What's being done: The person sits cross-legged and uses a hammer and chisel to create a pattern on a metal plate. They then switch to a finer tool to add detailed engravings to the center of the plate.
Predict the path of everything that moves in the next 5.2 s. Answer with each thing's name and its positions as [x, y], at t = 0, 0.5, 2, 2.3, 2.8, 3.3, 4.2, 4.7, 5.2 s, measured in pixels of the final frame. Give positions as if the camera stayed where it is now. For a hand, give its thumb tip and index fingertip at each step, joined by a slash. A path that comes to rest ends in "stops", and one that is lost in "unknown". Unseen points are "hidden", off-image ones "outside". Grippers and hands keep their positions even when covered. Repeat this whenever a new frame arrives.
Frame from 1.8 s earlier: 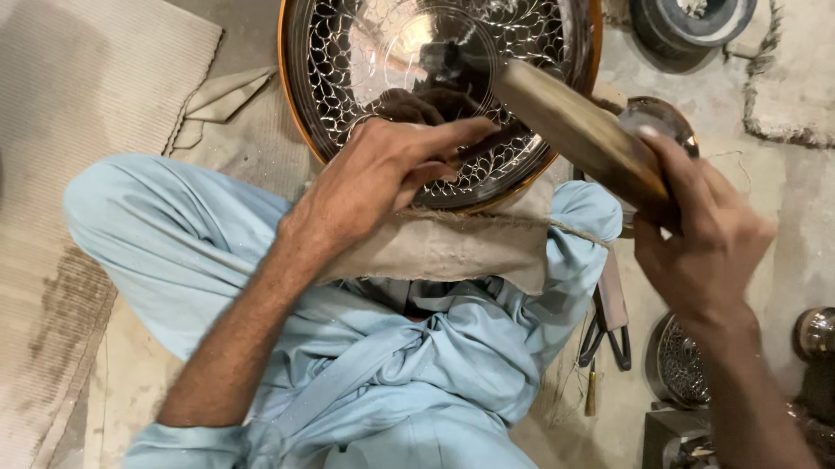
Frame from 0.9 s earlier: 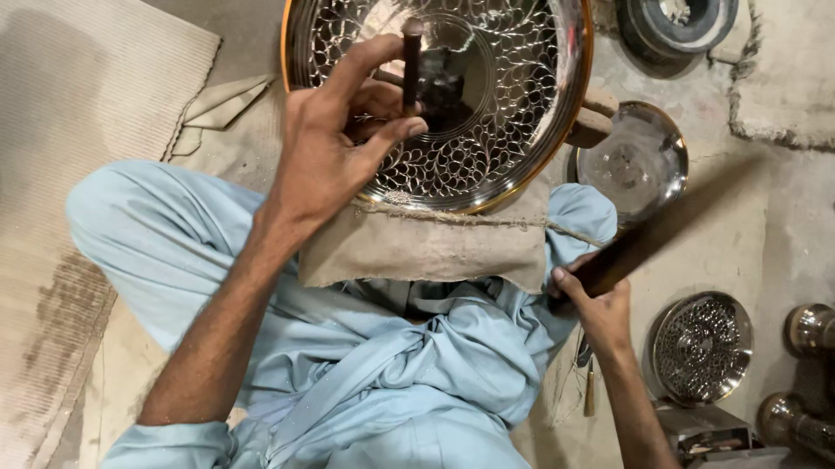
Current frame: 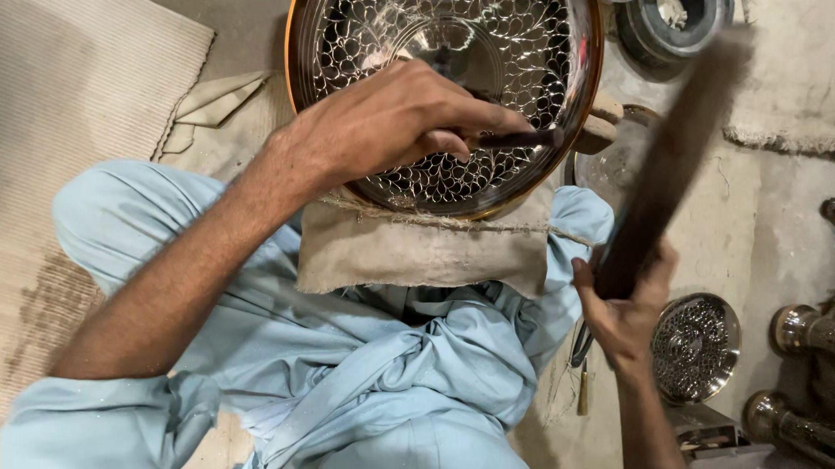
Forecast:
wooden mallet stick: [668, 176] [616, 197] [576, 40] [580, 43] [625, 14] [612, 9] [600, 76] [717, 106] [608, 126]
small dark metal chisel: [514, 139] [511, 155] [423, 79] [400, 82] [388, 85] [392, 85] [469, 92] [474, 115] [494, 124]
left hand: [467, 152]/[527, 124] [468, 147]/[523, 136] [425, 121]/[413, 56] [418, 120]/[395, 59] [419, 121]/[375, 63] [419, 119]/[387, 64] [440, 133]/[462, 75] [450, 148]/[478, 88] [447, 154]/[498, 101]
right hand: [576, 264]/[633, 230] [573, 254]/[605, 242] [644, 109]/outside [641, 112]/[629, 5] [636, 71]/[582, 5] [632, 56]/[601, 8] [667, 150]/[687, 74] [654, 181]/[698, 142] [632, 202]/[650, 166]

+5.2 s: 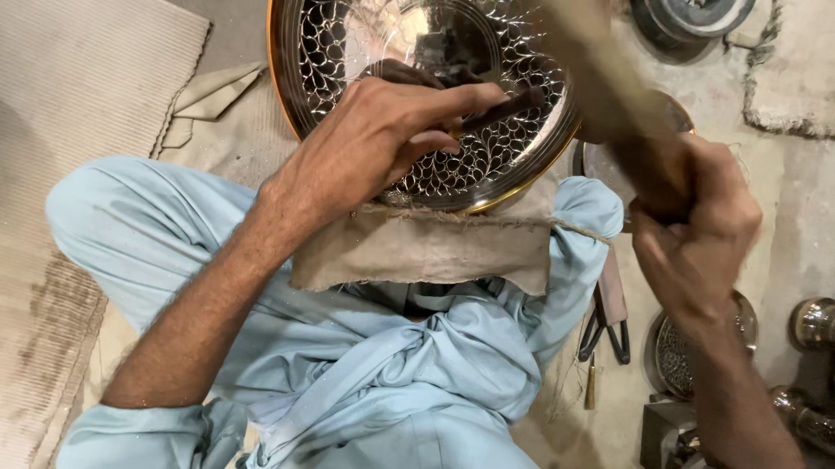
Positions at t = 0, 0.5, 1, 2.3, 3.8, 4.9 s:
wooden mallet stick: [620, 111] [614, 123] [642, 119] [608, 170] [739, 56] outside
small dark metal chisel: [497, 113] [467, 96] [468, 113] [489, 127] [439, 73] [364, 68]
left hand: [448, 145]/[500, 88] [442, 128]/[484, 70] [437, 141]/[479, 81] [439, 141]/[500, 107] [420, 121]/[432, 55] [399, 103]/[357, 42]
right hand: [645, 191]/[665, 154] [625, 218]/[653, 177] [606, 215]/[645, 178] [603, 234]/[629, 204] [669, 126]/[695, 41] [712, 7]/outside

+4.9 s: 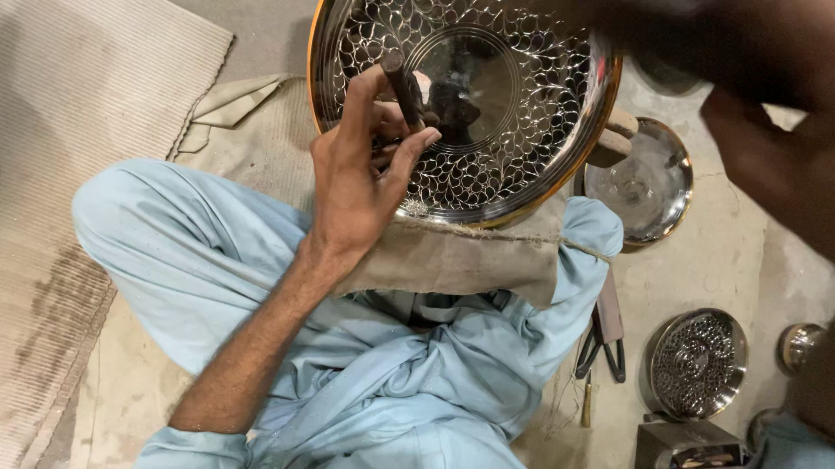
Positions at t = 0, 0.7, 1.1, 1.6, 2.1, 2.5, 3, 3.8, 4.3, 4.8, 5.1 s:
wooden mallet stick: [698, 36] [728, 55] [685, 93] [649, 92] [740, 84] [626, 134] [626, 121] [621, 89] [653, 79] [612, 123] [651, 135]
small dark metal chisel: [404, 95] [437, 95] [474, 105] [453, 92] [473, 98] [487, 107] [491, 122] [458, 85] [466, 91] [468, 95] [510, 123]
left hand: [433, 129]/[402, 72] [446, 138]/[430, 69] [450, 148]/[471, 79] [447, 136]/[448, 65] [454, 143]/[470, 71] [455, 146]/[497, 78] [457, 144]/[504, 95] [445, 132]/[449, 61] [452, 139]/[462, 66] [448, 140]/[468, 69] [470, 151]/[519, 101]
right hand: [728, 67]/[734, 5] [699, 100]/[705, 9] [701, 160]/[718, 72] [694, 167]/[722, 82] [711, 149]/[726, 64] [674, 200]/[685, 121] [693, 169]/[729, 124] [720, 167]/[713, 65] [697, 176]/[716, 89] [679, 196]/[694, 119] [639, 225]/[691, 156]

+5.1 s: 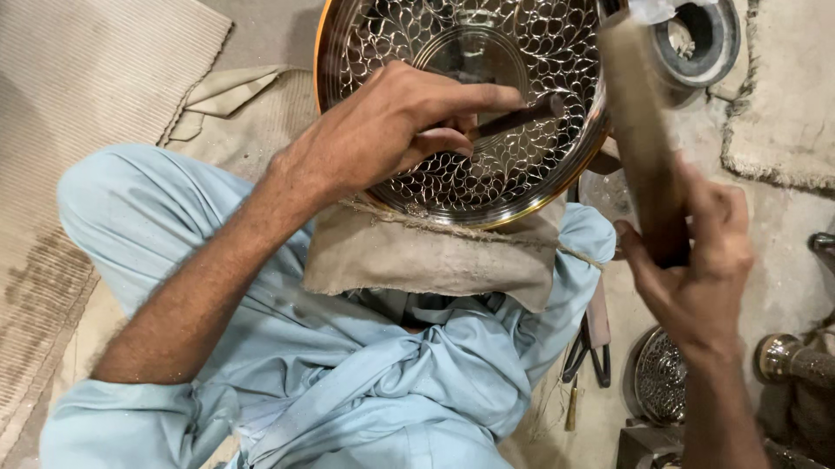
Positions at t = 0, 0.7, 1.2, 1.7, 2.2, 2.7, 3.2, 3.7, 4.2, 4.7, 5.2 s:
large engraved metal plate with gold rim: [470, 81] [470, 81] [470, 81] [470, 81] [470, 81] [470, 81] [499, 20] [471, 81] [466, 89] [466, 84] [513, 84]
wooden mallet stick: [645, 141] [613, 160] [616, 114] [643, 123] [679, 247] [633, 223] [728, 37] [595, 107] [572, 144] [442, 361] [456, 367]
small dark metal chisel: [513, 120] [501, 106] [480, 98] [499, 101] [518, 153] [498, 120] [272, 83] [307, 61] [306, 15] [230, 35] [335, 24]
left hand: [471, 147]/[523, 98] [470, 145]/[510, 82] [472, 142]/[484, 68] [470, 144]/[501, 75] [475, 158]/[536, 130] [465, 122]/[511, 96] [307, 131]/[268, 45] [336, 134]/[308, 46] [338, 88]/[308, 2] [277, 27]/[270, 22] [390, 35]/[379, 22]
right hand: [629, 228]/[682, 161] [633, 235]/[667, 168] [693, 192]/[723, 108] [674, 213]/[706, 136] [617, 254]/[684, 220] [592, 260]/[637, 226] [623, 100]/[688, 55] [546, 179]/[597, 133] [540, 228]/[576, 185] [490, 348]/[484, 324] [605, 180]/[588, 177]

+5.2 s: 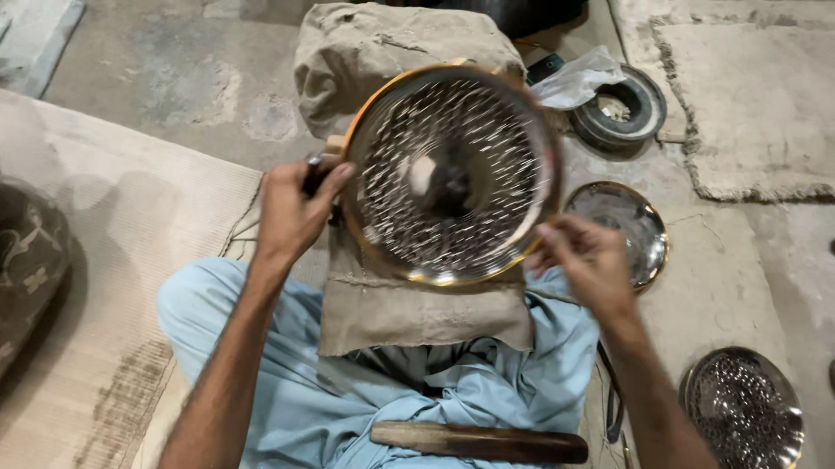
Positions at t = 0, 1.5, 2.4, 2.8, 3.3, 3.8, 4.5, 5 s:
large engraved metal plate with gold rim: [449, 176] [437, 304] [435, 171] [422, 187] [426, 181] [426, 181] [425, 189] [426, 193]
small dark metal chisel: [317, 169] [266, 371] [278, 207] [291, 202] [393, 205] [516, 209] [500, 187] [495, 183]
left hand: [352, 167]/[347, 161] [288, 297]/[296, 267] [316, 175]/[311, 161] [325, 180]/[318, 169] [380, 268]/[394, 239] [333, 148]/[330, 120] [354, 146]/[359, 127] [355, 151]/[358, 134]
right hand: [547, 227]/[537, 228] [510, 286]/[515, 240] [518, 216]/[512, 210] [505, 213]/[502, 212] [479, 295]/[484, 286] [486, 231]/[514, 189] [466, 192]/[465, 177] [462, 187]/[461, 172]

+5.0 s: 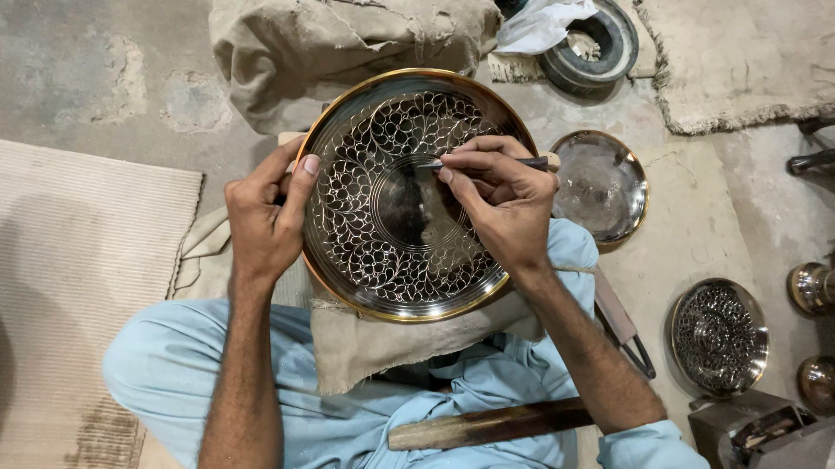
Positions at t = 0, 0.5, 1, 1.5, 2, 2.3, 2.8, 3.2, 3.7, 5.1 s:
small dark metal chisel: [487, 164] [483, 163] [484, 162] [484, 165] [483, 165] [485, 163] [483, 171] [483, 160] [482, 168] [486, 204]
left hand: [316, 148]/[315, 123] [311, 154]/[310, 127] [307, 164]/[304, 137] [310, 156]/[307, 129] [307, 158]/[303, 130] [307, 158]/[302, 130] [303, 164]/[300, 139] [301, 166]/[298, 139] [306, 157]/[300, 132] [307, 156]/[302, 131]
right hand: [449, 173]/[446, 157] [445, 171]/[447, 154] [444, 171]/[446, 156] [442, 172]/[444, 157] [444, 171]/[444, 157] [443, 171]/[444, 157] [444, 178]/[444, 166] [441, 166]/[443, 153] [442, 175]/[444, 163] [448, 213]/[445, 202]

